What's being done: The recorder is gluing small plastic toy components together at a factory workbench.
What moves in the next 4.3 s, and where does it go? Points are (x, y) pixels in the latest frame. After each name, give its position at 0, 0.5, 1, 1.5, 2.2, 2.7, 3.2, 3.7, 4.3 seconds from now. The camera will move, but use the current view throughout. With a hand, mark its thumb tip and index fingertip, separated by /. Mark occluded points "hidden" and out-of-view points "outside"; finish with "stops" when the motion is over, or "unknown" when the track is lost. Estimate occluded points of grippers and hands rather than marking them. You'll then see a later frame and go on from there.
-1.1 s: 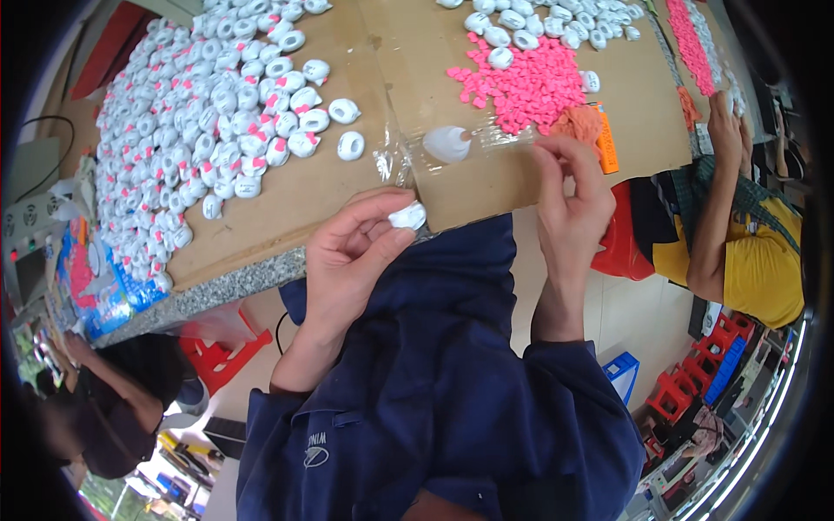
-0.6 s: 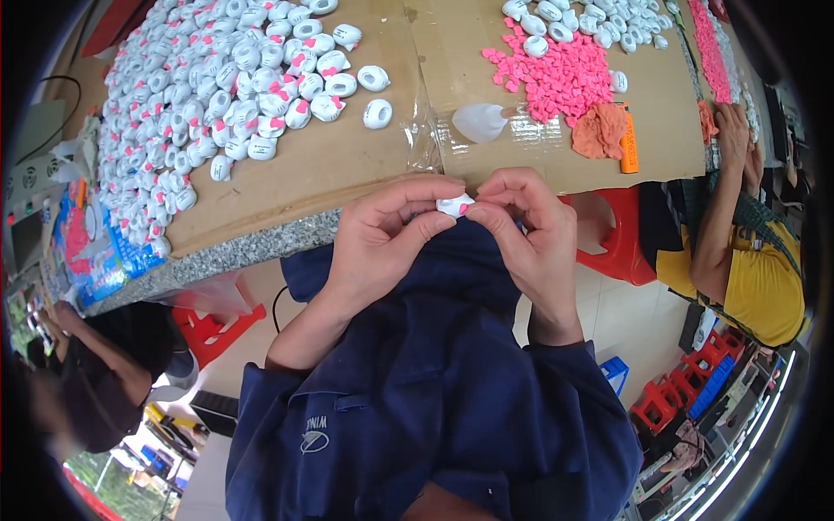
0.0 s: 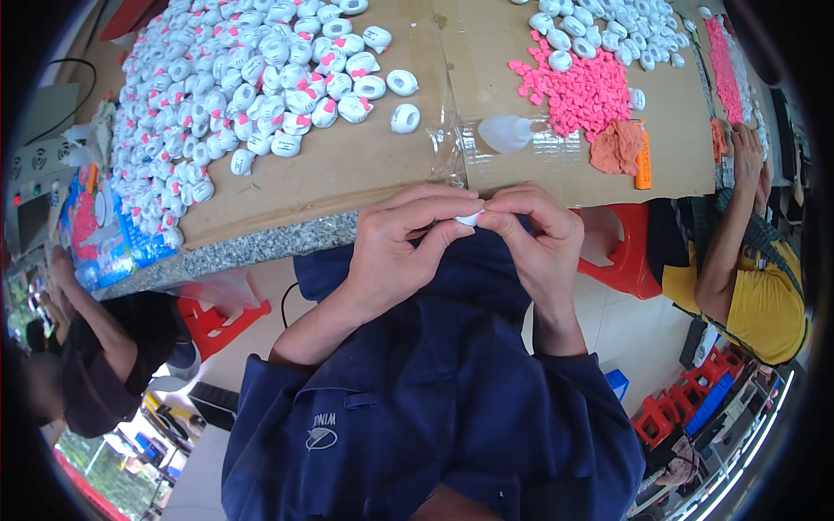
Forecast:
white plastic toy shell: (405, 119) (407, 120) (423, 152) (420, 153) (416, 157) (423, 179) (437, 179) (464, 201) (461, 190)
translucent glue bottle: (506, 133) (506, 133) (551, 201) (523, 202) (544, 159) (500, 127) stops
left hand: (463, 224)/(474, 207) (405, 136)/(406, 101) (404, 160)/(412, 126) (407, 164)/(416, 132) (401, 171)/(409, 137) (411, 189)/(416, 155) (426, 192)/(431, 160) (454, 210)/(465, 177) (455, 202)/(461, 171)
right hand: (489, 217)/(493, 207) (501, 161)/(524, 134) (530, 215)/(550, 174) (508, 212)/(514, 179) (523, 177)/(546, 139) (557, 133)/(567, 114) (550, 108)/(552, 98) (486, 206)/(491, 179) (485, 190)/(487, 184)

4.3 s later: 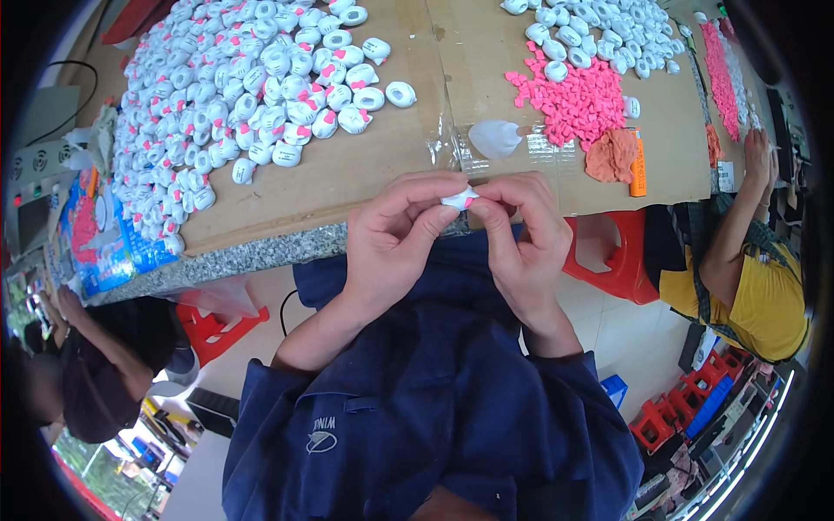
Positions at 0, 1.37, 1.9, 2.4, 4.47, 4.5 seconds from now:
white plastic toy shell: (457, 199) (441, 207) (448, 216) (417, 215) (289, 231) (285, 231)
small pink plastic bow: (469, 202) (451, 208) (461, 221) (424, 217) hidden hidden
crumpled orange cloth: (611, 155) (550, 188) (616, 195) stops
left hand: (452, 211)/(458, 181) (435, 223)/(438, 187) (456, 232)/(457, 194) (417, 220)/(428, 192) (287, 239)/(287, 207) (280, 239)/(280, 206)
right hand: (481, 199)/(483, 193) (546, 185)/(555, 177) (482, 221)/(483, 214) (642, 169)/(652, 164) (423, 218)/(415, 204) (422, 218)/(414, 203)

